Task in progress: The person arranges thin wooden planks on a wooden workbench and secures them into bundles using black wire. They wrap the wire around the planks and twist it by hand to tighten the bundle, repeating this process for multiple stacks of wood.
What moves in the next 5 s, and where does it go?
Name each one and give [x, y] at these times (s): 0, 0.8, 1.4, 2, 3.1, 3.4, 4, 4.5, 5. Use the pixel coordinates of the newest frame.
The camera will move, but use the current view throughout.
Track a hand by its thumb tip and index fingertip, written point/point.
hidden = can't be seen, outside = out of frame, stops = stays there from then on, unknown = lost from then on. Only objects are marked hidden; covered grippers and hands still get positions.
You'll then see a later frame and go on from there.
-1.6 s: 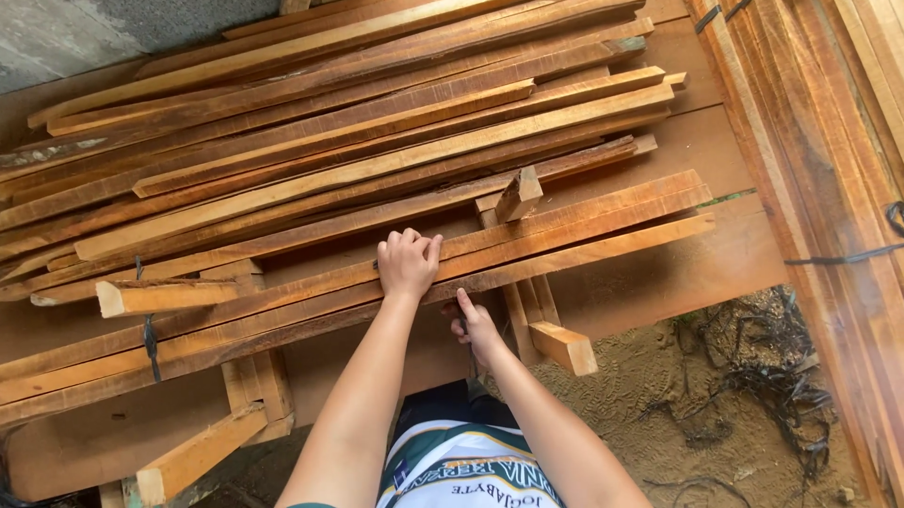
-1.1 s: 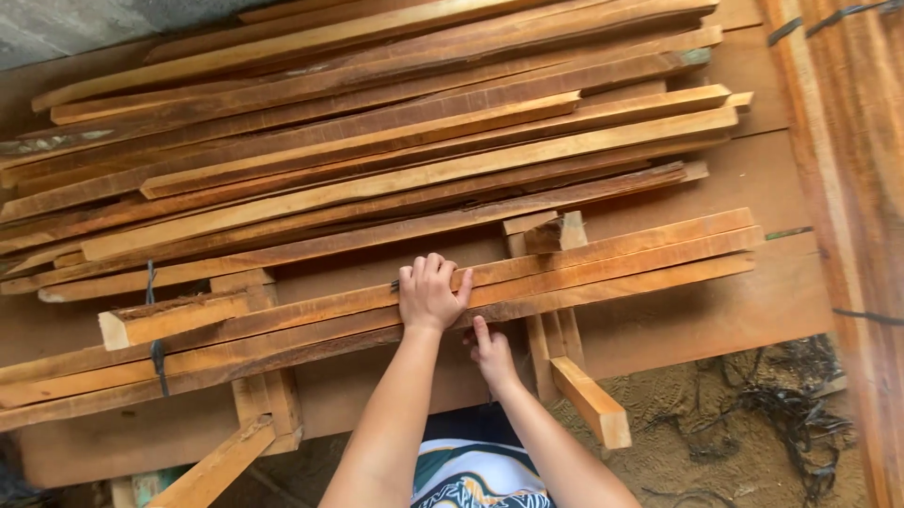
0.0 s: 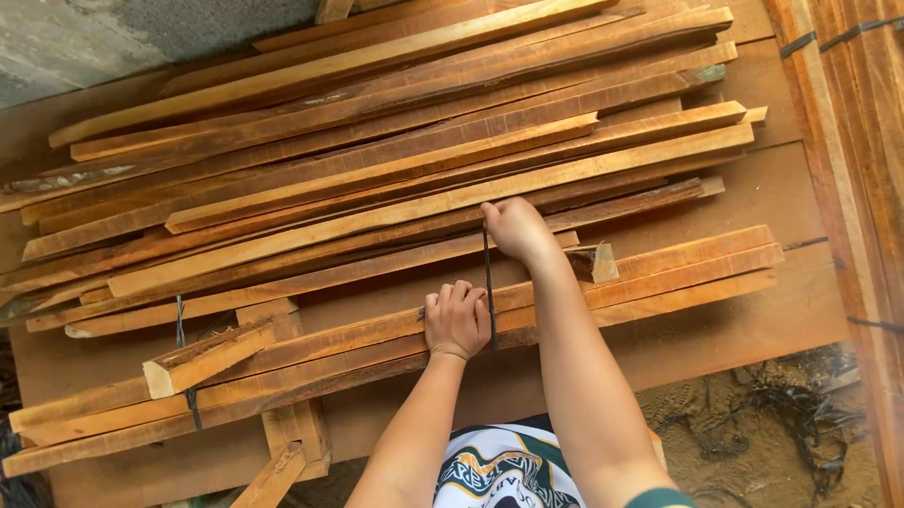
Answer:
bundle of thin wooden planks: [395, 344] [404, 342] [377, 350] [380, 351] [376, 367] [376, 365] [373, 359] stops
black tying wire: [489, 279] [478, 252] [481, 272] [481, 273] [472, 281] [474, 277] [479, 272] [476, 275] [474, 279]
left hand: [482, 301]/[482, 297] [479, 291]/[473, 300] [476, 291]/[471, 302] [456, 295]/[454, 297] [478, 277]/[476, 275] [441, 246]/[442, 257] [480, 276]/[477, 272] stops
right hand: [487, 212]/[490, 240] [488, 221]/[475, 219] [479, 303]/[481, 290] [481, 289]/[480, 287] [472, 292]/[468, 283] [475, 275]/[473, 298] [484, 262]/[480, 277] [485, 263]/[480, 276] [484, 288]/[476, 274]

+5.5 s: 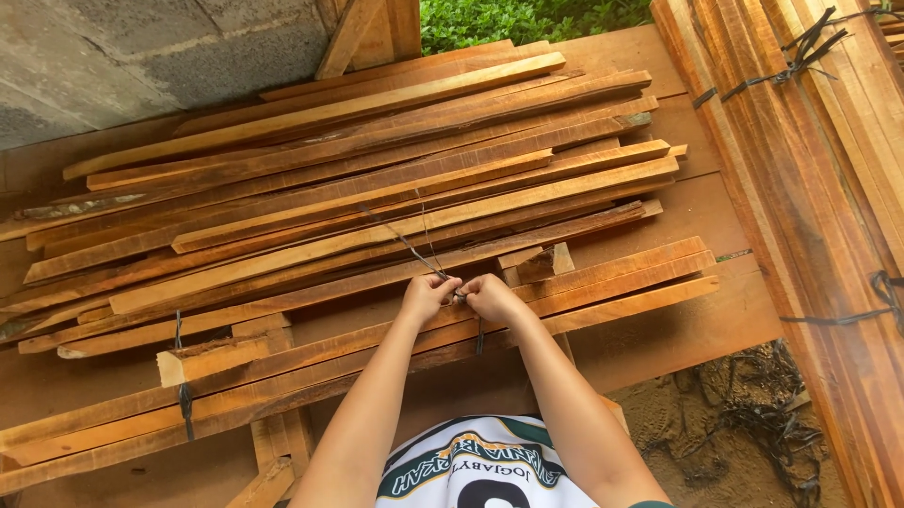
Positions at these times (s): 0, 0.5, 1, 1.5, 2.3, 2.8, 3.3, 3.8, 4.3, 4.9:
bundle of thin wooden planks: [362, 360] [361, 358] [366, 359] [366, 354] [371, 347] [385, 347] stops
left hand: [461, 283]/[459, 282] [449, 275]/[449, 278] [435, 265]/[444, 278] [456, 274]/[452, 295] [452, 275]/[459, 283] [446, 276]/[454, 284] [452, 273]/[460, 283] [450, 365]/[441, 302] [453, 358]/[444, 303] [471, 297]/[468, 299]
right hand: [472, 300]/[462, 302] [454, 298]/[448, 288] [462, 298]/[460, 303] [464, 326]/[465, 330] [461, 304]/[456, 315] [451, 311]/[452, 324] stops

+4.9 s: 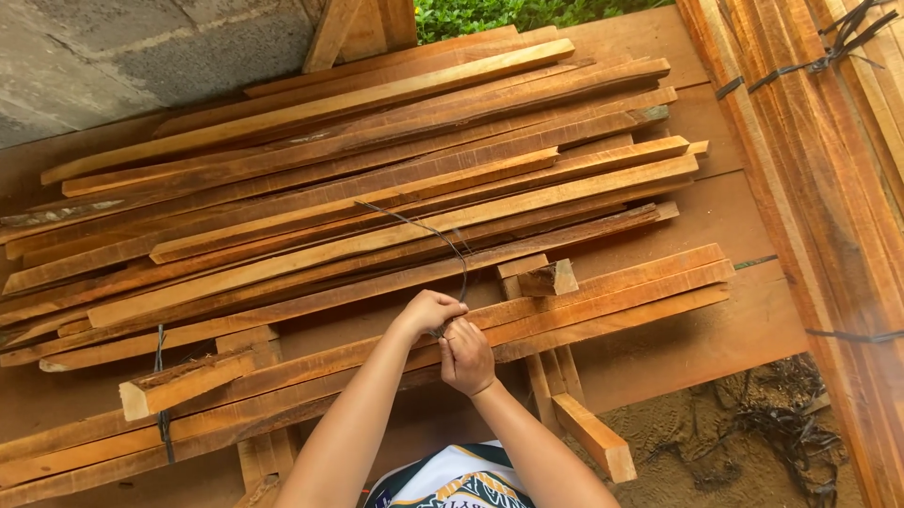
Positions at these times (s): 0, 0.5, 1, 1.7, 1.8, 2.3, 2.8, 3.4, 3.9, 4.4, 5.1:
black tying wire: [458, 308] [450, 308] [450, 300] [447, 287] [455, 289] [449, 301] [455, 301] [453, 309] stops
left hand: [467, 310]/[464, 312] [454, 280]/[460, 293] [441, 273]/[452, 284] [448, 280]/[455, 285] [451, 288]/[463, 281] [431, 310]/[438, 306] [449, 306]/[449, 302] stops
right hand: [439, 336]/[443, 350] [441, 333]/[444, 346] [451, 315]/[444, 326] [449, 306]/[444, 312] [449, 301]/[449, 317] [445, 307]/[446, 307] [449, 308]/[462, 303] [457, 311]/[454, 311] [456, 312]/[457, 311] [448, 310]/[453, 321] [462, 318]/[460, 315]

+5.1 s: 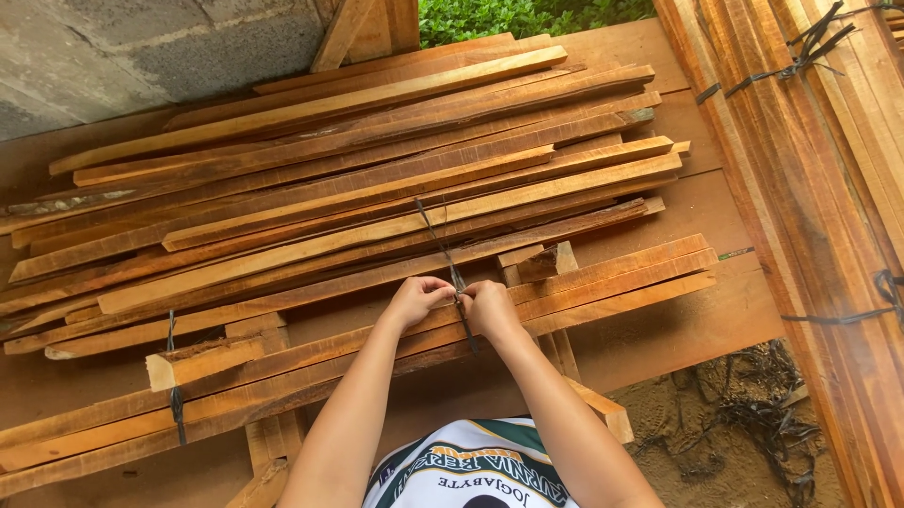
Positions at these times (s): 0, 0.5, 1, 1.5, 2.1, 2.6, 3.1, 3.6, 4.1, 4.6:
left hand: [452, 293]/[455, 292] [451, 293]/[453, 290] [451, 292]/[452, 290] [450, 295]/[452, 292] [451, 292]/[453, 291] [433, 291]/[435, 294] [438, 276]/[436, 277] [430, 281]/[431, 284] [436, 273]/[434, 277] [443, 278]/[441, 279]
right hand: [464, 300]/[462, 298] [463, 303]/[459, 285] [452, 309]/[456, 288] [464, 299]/[460, 296] [475, 291]/[468, 302] [480, 325]/[477, 329] [482, 303]/[475, 305] [480, 305]/[472, 305] [468, 319]/[465, 330] [456, 313]/[457, 298]

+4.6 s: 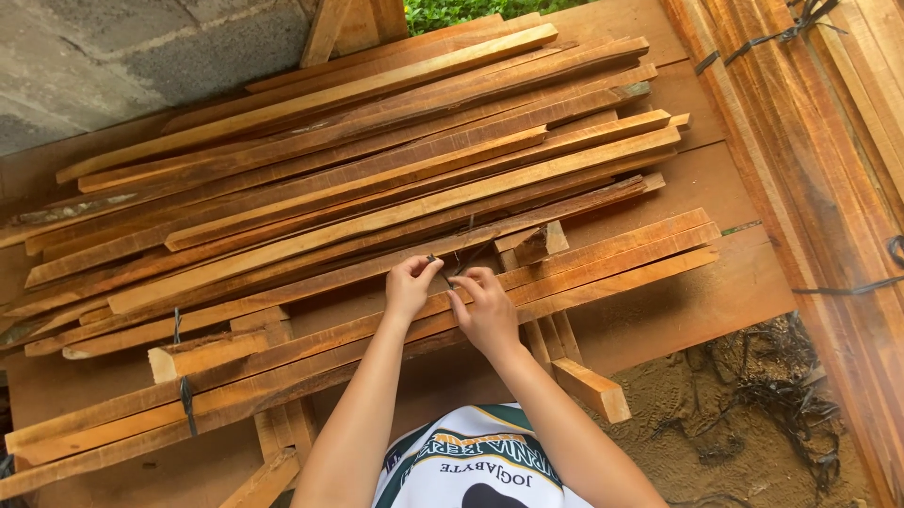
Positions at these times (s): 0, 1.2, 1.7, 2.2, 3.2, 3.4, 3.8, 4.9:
bundle of thin wooden planks: [364, 339] [368, 346] [368, 351] [370, 354] [378, 373] [381, 381] [392, 410] [385, 397]
black tying wire: [449, 279] [451, 296] [457, 295] [457, 285] [510, 316] [514, 327] [556, 390] [523, 375]
left hand: [439, 264]/[438, 265] [443, 298]/[441, 295] [438, 303]/[431, 293] [399, 375]/[375, 312] [402, 390]/[383, 348] [406, 397]/[384, 358] [417, 431]/[402, 404] [361, 426]/[357, 384]
right hand: [451, 297]/[451, 282] [428, 267]/[444, 274] [448, 251]/[450, 264] [440, 357]/[438, 300] [453, 380]/[448, 333] [456, 382]/[449, 343] [449, 425]/[457, 383] [423, 418]/[425, 367]

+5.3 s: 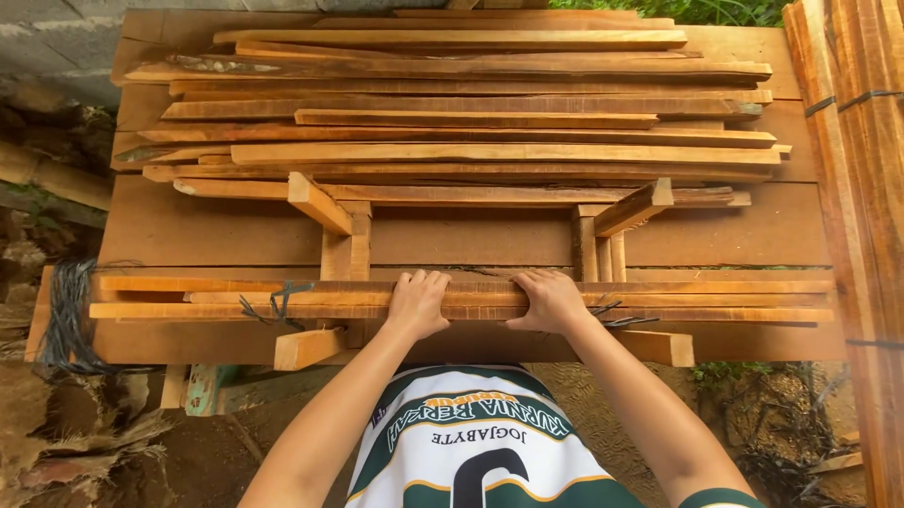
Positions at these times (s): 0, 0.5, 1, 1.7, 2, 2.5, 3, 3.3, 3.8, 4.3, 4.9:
bundle of thin wooden planks: [463, 298] [468, 299] [474, 301] [478, 298] [474, 298] [473, 273] [457, 259] [459, 255] [453, 254] [452, 253] [463, 247]
black tying wire: [607, 313] [612, 315] [612, 316] [565, 316] [569, 309] [559, 252] [549, 255] [551, 247] [551, 249] [551, 240] [553, 231]
left hand: [440, 321]/[447, 282] [447, 322]/[448, 279] [445, 322]/[445, 280] [441, 324]/[447, 275] [438, 323]/[445, 276] [437, 310]/[444, 268] [433, 293]/[431, 240] [433, 292]/[427, 227] [437, 290]/[430, 230] [426, 263]/[438, 222] [379, 263]/[362, 294]
right hand: [505, 325]/[515, 282] [505, 326]/[514, 280] [492, 313]/[517, 296] [478, 288]/[502, 285] [483, 295]/[495, 283] [484, 290]/[498, 247] [481, 293]/[491, 230] [486, 288]/[490, 225] [547, 267]/[539, 290] [549, 244]/[542, 280] [485, 229]/[498, 217]

